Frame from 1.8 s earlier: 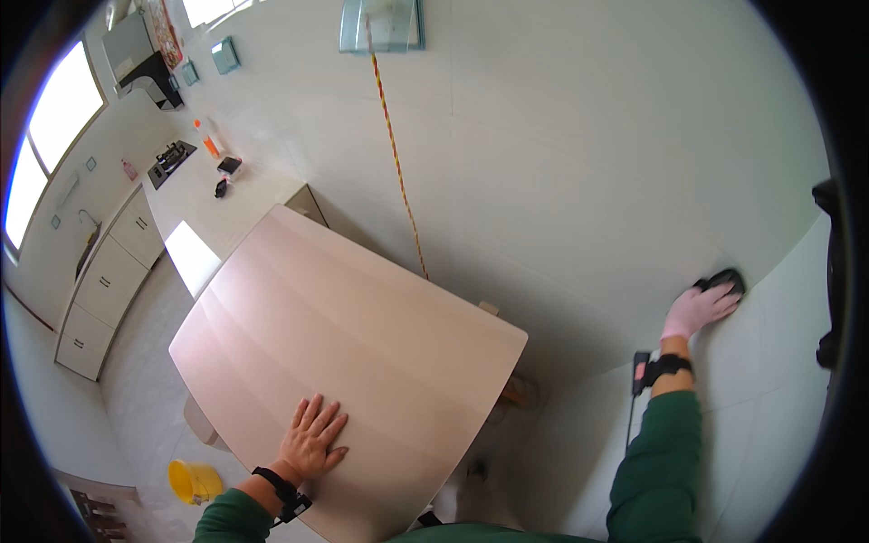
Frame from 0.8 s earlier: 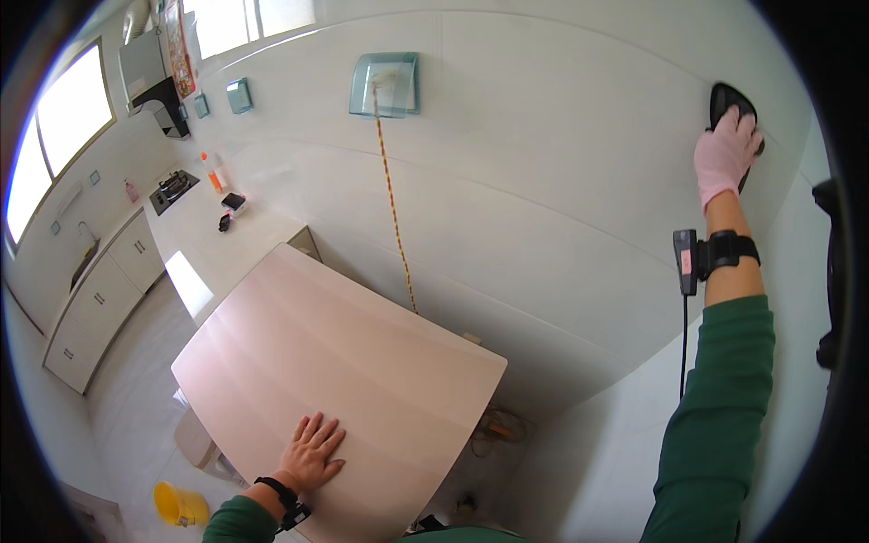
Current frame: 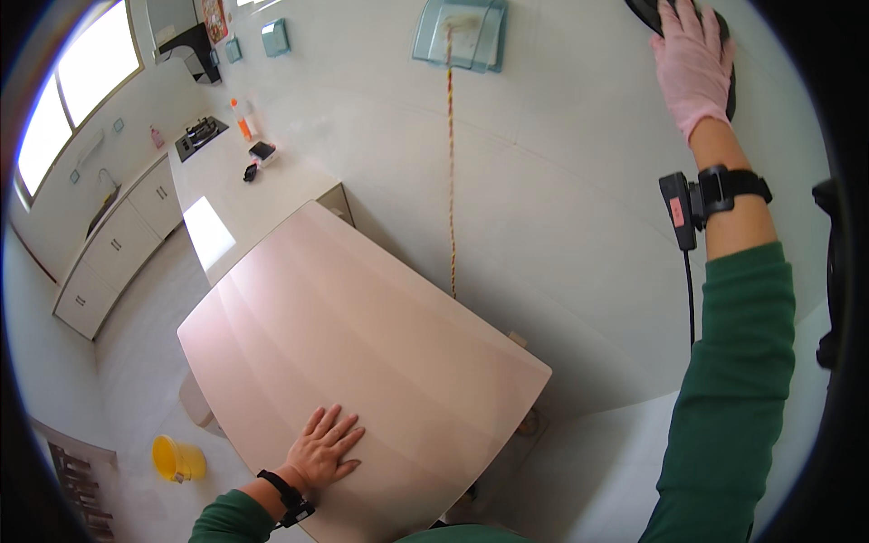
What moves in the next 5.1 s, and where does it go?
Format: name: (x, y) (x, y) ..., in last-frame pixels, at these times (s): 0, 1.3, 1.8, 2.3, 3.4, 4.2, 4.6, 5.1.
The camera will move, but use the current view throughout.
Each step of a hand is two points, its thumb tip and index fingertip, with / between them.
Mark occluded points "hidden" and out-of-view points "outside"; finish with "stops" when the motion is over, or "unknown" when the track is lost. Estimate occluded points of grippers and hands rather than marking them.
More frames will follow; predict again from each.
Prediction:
dark gray and green cleaning cloth: (693, 30) (533, 184) (522, 270) (548, 274) (646, 251) (643, 250) (636, 238) (640, 251)
right hand: (658, 40)/(668, 4) (523, 193)/(512, 162) (517, 279)/(497, 267) (545, 285)/(524, 263) (652, 263)/(649, 236) (646, 258)/(645, 234) (647, 259)/(641, 227) (645, 261)/(641, 228)

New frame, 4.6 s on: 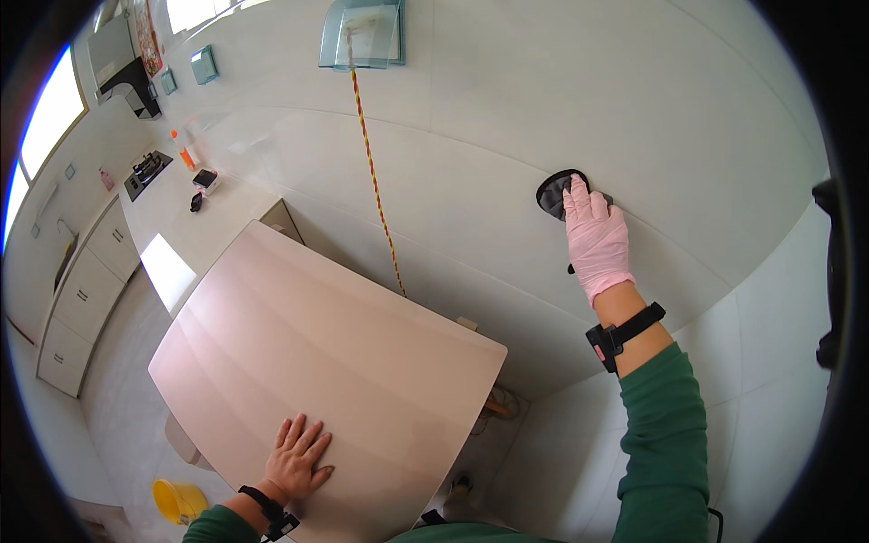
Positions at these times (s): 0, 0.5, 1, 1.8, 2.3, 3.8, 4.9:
dark gray and green cleaning cloth: (570, 204) (577, 216) (571, 201) (579, 218) (569, 199) (608, 239) (610, 226)
right hand: (586, 223)/(574, 192) (584, 225)/(574, 193) (583, 216)/(577, 188) (584, 226)/(578, 197) (582, 216)/(573, 181) (620, 245)/(615, 214) (622, 245)/(616, 212)

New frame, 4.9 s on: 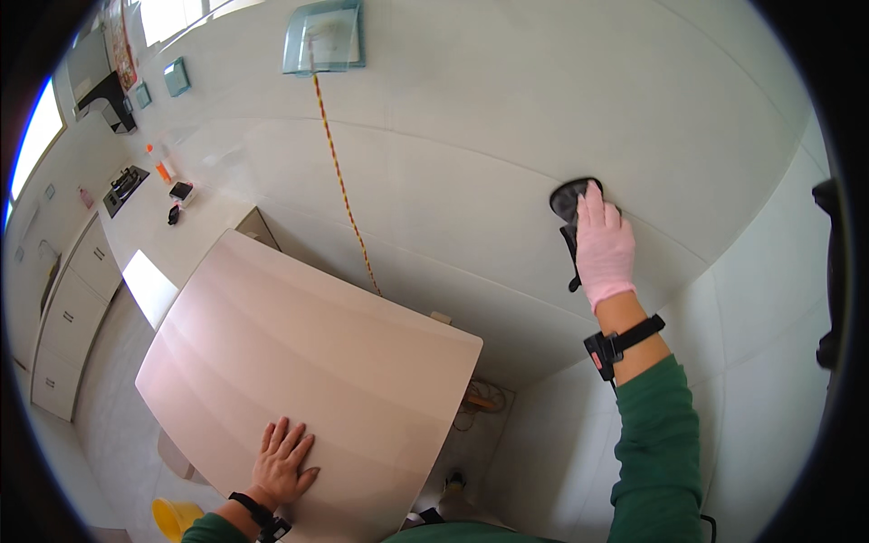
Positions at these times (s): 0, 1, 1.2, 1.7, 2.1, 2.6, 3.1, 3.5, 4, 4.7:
dark gray and green cleaning cloth: (580, 213) (567, 207) (557, 204) (545, 203) (547, 209) (557, 232) (547, 264) (534, 261) (528, 254) (548, 197)
right hand: (593, 231)/(585, 198) (578, 216)/(570, 182) (569, 214)/(558, 176) (557, 213)/(554, 171) (555, 212)/(545, 172) (571, 245)/(560, 208) (555, 270)/(543, 236) (542, 269)/(531, 235) (536, 267)/(527, 234) (558, 197)/(560, 169)

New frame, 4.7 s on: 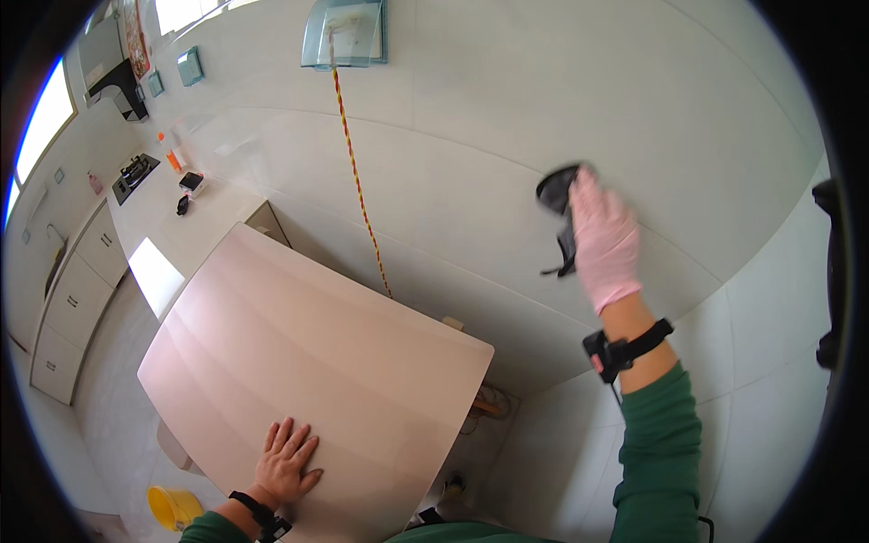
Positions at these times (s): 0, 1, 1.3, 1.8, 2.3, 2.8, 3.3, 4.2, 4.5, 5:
dark gray and green cleaning cloth: (568, 206) (413, 367) (403, 377) (405, 373) (388, 421) (356, 496) (447, 346) (355, 454) (313, 529) (315, 484)
left hand: (321, 474)/(314, 440) (319, 470)/(313, 436) (319, 468)/(314, 435) (319, 466)/(316, 432) (320, 462)/(316, 427) (322, 460)/(318, 426) (328, 462)/(321, 429) (295, 445)/(293, 418) (254, 485)/(232, 462) (274, 486)/(253, 459)
right hand: (578, 206)/(581, 178) (411, 373)/(412, 345) (398, 390)/(401, 359) (400, 385)/(405, 355) (386, 435)/(390, 406) (361, 514)/(351, 489) (438, 355)/(453, 329) (357, 470)/(355, 441) outside/(306, 523) (324, 499)/(307, 474)

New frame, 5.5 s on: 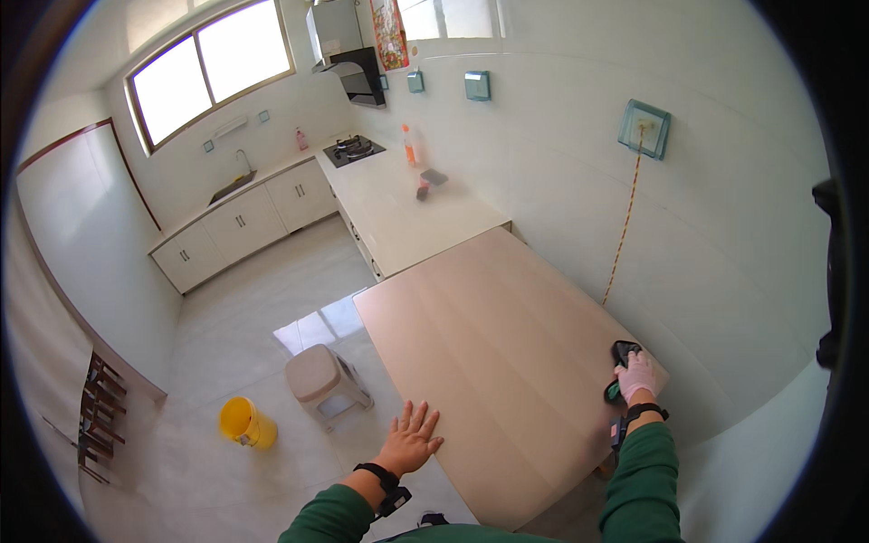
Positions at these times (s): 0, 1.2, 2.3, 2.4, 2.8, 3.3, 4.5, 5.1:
dark gray and green cleaning cloth: (625, 367) (455, 442) (578, 428) (605, 413) (645, 382) (627, 407) (653, 371) (611, 409)
right hand: (618, 369)/(632, 354) (453, 457)/(452, 433) (567, 436)/(583, 417) (594, 419)/(610, 402) (637, 385)/(651, 373) (617, 411)/(632, 398) (647, 372)/(662, 362) (598, 414)/(615, 398)

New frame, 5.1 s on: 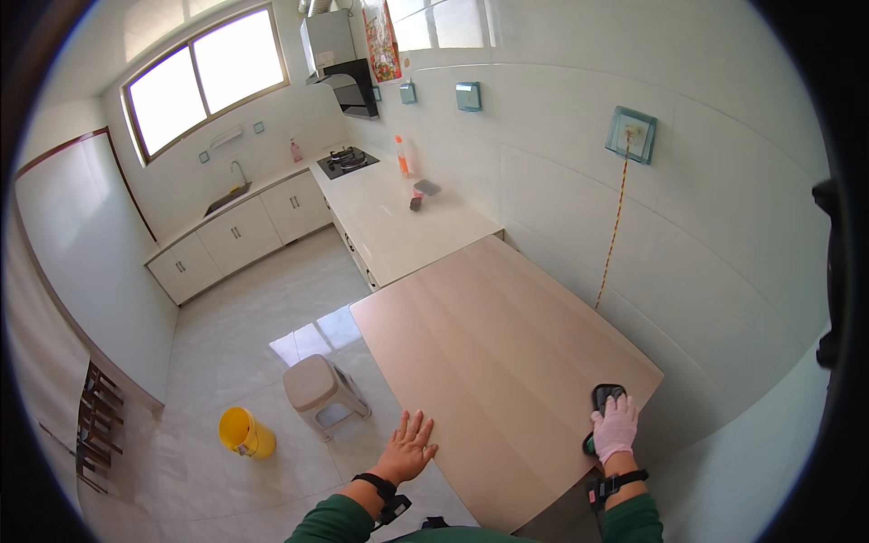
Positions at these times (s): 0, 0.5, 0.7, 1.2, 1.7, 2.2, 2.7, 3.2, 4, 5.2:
dark gray and green cleaning cloth: (607, 410) (467, 476) (466, 475) (467, 475) (464, 445) (434, 395) (380, 330) (403, 329) (568, 435) (451, 323)
right hand: (595, 415)/(611, 399) (464, 491)/(463, 464) (462, 493)/(459, 465) (463, 491)/(462, 464) (452, 456)/(462, 430) (421, 405)/(433, 381) (369, 338)/(376, 318) (391, 334)/(406, 318) (559, 427)/(583, 435) (439, 322)/(458, 312)

